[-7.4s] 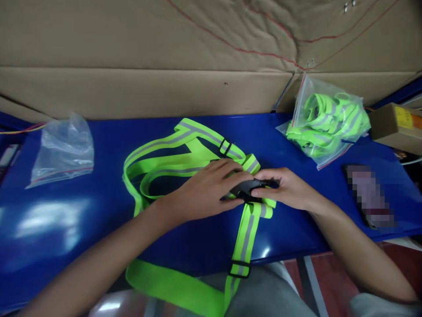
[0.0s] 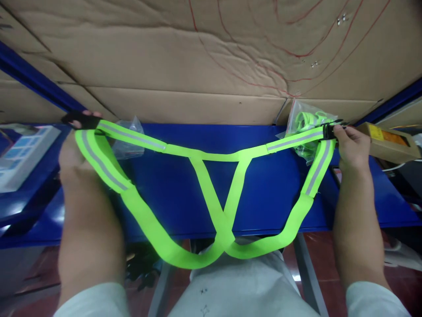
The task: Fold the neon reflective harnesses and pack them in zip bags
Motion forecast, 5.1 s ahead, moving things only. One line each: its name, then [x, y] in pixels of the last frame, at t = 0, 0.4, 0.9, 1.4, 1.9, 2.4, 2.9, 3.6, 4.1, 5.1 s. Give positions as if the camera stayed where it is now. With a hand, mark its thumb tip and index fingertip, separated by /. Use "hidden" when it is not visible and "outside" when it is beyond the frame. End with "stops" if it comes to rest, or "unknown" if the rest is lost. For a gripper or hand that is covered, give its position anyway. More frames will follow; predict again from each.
neon green reflective harness: [219, 189] [225, 192] [228, 193] [229, 196] [237, 195] [240, 194] [237, 194] [242, 193] [241, 196] [239, 198]
left hand: [82, 119]/[100, 116] [151, 122]/[144, 113] [214, 163]/[218, 154] [227, 172]/[229, 165] [236, 169]/[235, 164] [241, 171]/[240, 165] [237, 168]/[239, 160] [246, 143]/[248, 117] [221, 160]/[221, 153] [196, 174]/[187, 177]
right hand: [334, 128]/[331, 130] [330, 125]/[323, 124] [256, 163]/[251, 150] [247, 173]/[241, 160] [248, 167]/[245, 156] [253, 170]/[247, 152] [252, 169]/[244, 154] [256, 147]/[249, 148] [249, 159]/[249, 163] [287, 167]/[295, 174]

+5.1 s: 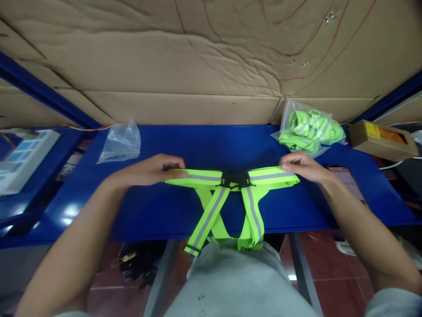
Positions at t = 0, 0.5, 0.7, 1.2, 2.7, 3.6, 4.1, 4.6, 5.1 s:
neon green reflective harness: [231, 198] [229, 192] [228, 191] [225, 187] [227, 191] [229, 190] [226, 193] [221, 193] [222, 192]
left hand: [188, 175]/[180, 178] [190, 158]/[190, 157] [191, 149]/[191, 148] [193, 137]/[190, 135] [243, 158]/[239, 143] [182, 144]/[172, 143] [214, 134]/[214, 123] [222, 139]/[225, 139] [217, 140]/[218, 140]
right hand: [277, 167]/[287, 174] [263, 159]/[263, 160] [261, 147]/[259, 151] [256, 135]/[255, 135] [221, 133]/[227, 119] [212, 144]/[207, 141] [213, 151]/[209, 153] [209, 160]/[203, 150] [227, 150]/[222, 148]

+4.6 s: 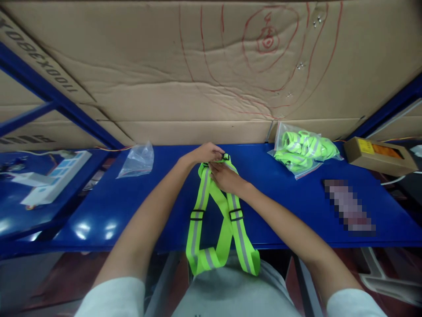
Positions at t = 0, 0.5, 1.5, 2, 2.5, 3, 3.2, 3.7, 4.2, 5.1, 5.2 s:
neon green reflective harness: [221, 207] [221, 206] [226, 206] [224, 193] [220, 182] [222, 181] [224, 181] [222, 181] [224, 180] [222, 177] [226, 175]
left hand: [222, 156]/[225, 156] [218, 158]/[219, 157] [217, 156]/[217, 154] [200, 151]/[199, 149] [187, 151]/[183, 149] [185, 152]/[184, 151] [185, 152]/[184, 152] [185, 152]/[184, 152] [185, 152]/[185, 152] [187, 157]/[181, 158] [187, 158]/[182, 159]
right hand: [210, 175]/[206, 166] [226, 166]/[221, 164] [239, 219]/[244, 204] [264, 196]/[258, 186] [258, 218]/[251, 218] [272, 222]/[254, 217] [276, 228]/[265, 218] [258, 232]/[253, 211] [275, 191]/[274, 184] [252, 169]/[247, 169] [241, 163]/[237, 163]

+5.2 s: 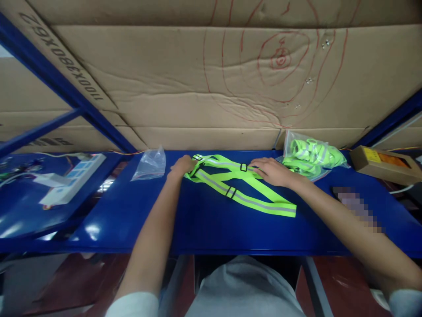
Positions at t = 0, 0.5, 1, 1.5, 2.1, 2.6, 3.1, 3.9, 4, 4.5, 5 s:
right hand: [253, 168]/[247, 168] [213, 168]/[209, 155] [226, 167]/[219, 162] [236, 172]/[235, 165] [235, 158]/[238, 160] [227, 165]/[236, 169] [228, 164]/[231, 164] [223, 166]/[225, 168] [221, 166]/[226, 168] [220, 163]/[219, 161] [196, 162]/[203, 161]

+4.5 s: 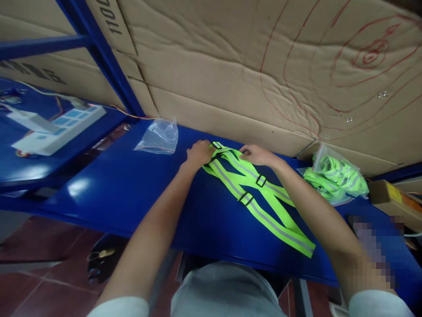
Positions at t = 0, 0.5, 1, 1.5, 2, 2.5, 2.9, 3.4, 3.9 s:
neon green reflective harness: [254, 188] [255, 188] [254, 194] [252, 194] [247, 200] stops
left hand: [214, 149]/[210, 148] [215, 149]/[209, 147] [213, 154]/[212, 151] [213, 162]/[209, 160] [210, 162]/[216, 158] [213, 154]/[220, 151] [214, 156]/[221, 153] [219, 158]/[221, 153] [220, 159]/[223, 160]
right hand: [238, 158]/[238, 155] [213, 150]/[219, 150] [216, 155]/[219, 148] [218, 156]/[218, 150] [226, 160]/[217, 157] [227, 156]/[223, 145] [231, 175]/[230, 158] [239, 183]/[227, 170] [233, 150]/[234, 149]

